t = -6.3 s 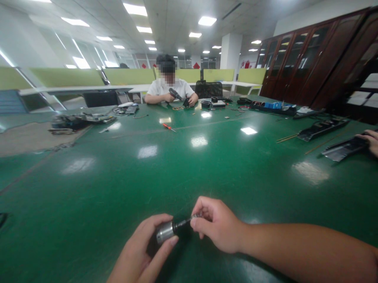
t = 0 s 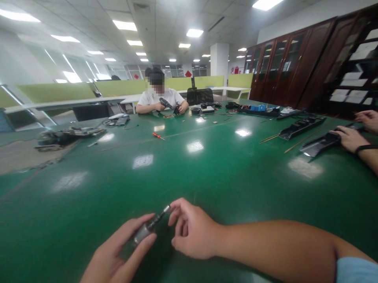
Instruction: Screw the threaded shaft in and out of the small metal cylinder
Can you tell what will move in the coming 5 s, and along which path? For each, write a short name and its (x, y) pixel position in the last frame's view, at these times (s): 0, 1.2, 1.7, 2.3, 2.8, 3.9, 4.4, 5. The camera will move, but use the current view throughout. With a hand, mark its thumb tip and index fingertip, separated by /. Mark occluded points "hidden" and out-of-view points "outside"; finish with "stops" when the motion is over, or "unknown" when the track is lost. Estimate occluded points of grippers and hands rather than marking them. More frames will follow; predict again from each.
small metal cylinder with threaded shaft: (148, 227) (166, 245) stops
left hand: (151, 240)/(150, 223) (167, 254)/(165, 244) (166, 255)/(164, 243) (166, 256)/(165, 244) (166, 257)/(165, 244) (165, 257)/(163, 243) stops
right hand: (173, 247)/(168, 214) (175, 253)/(170, 245) (174, 252)/(171, 245) stops

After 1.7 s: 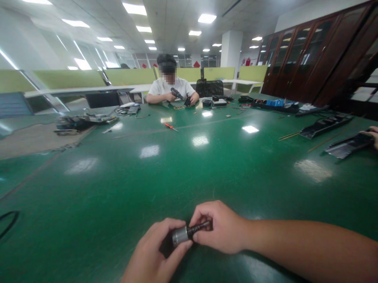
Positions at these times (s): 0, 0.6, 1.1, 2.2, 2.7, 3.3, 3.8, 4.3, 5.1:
left hand: (187, 242)/(185, 231) (187, 243)/(185, 232) (187, 244)/(185, 232) (186, 244)/(183, 231) (185, 245)/(182, 230) (185, 244)/(182, 231) (184, 243)/(180, 229) (184, 243)/(180, 229) (182, 243)/(177, 227)

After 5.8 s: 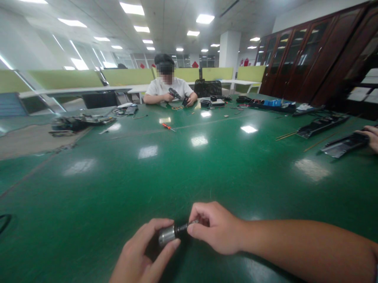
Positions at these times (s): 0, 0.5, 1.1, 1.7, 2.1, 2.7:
left hand: (176, 242)/(171, 227) (174, 243)/(169, 228) (173, 243)/(168, 228) (173, 243)/(167, 228) (170, 244)/(166, 228) (168, 244)/(164, 226)

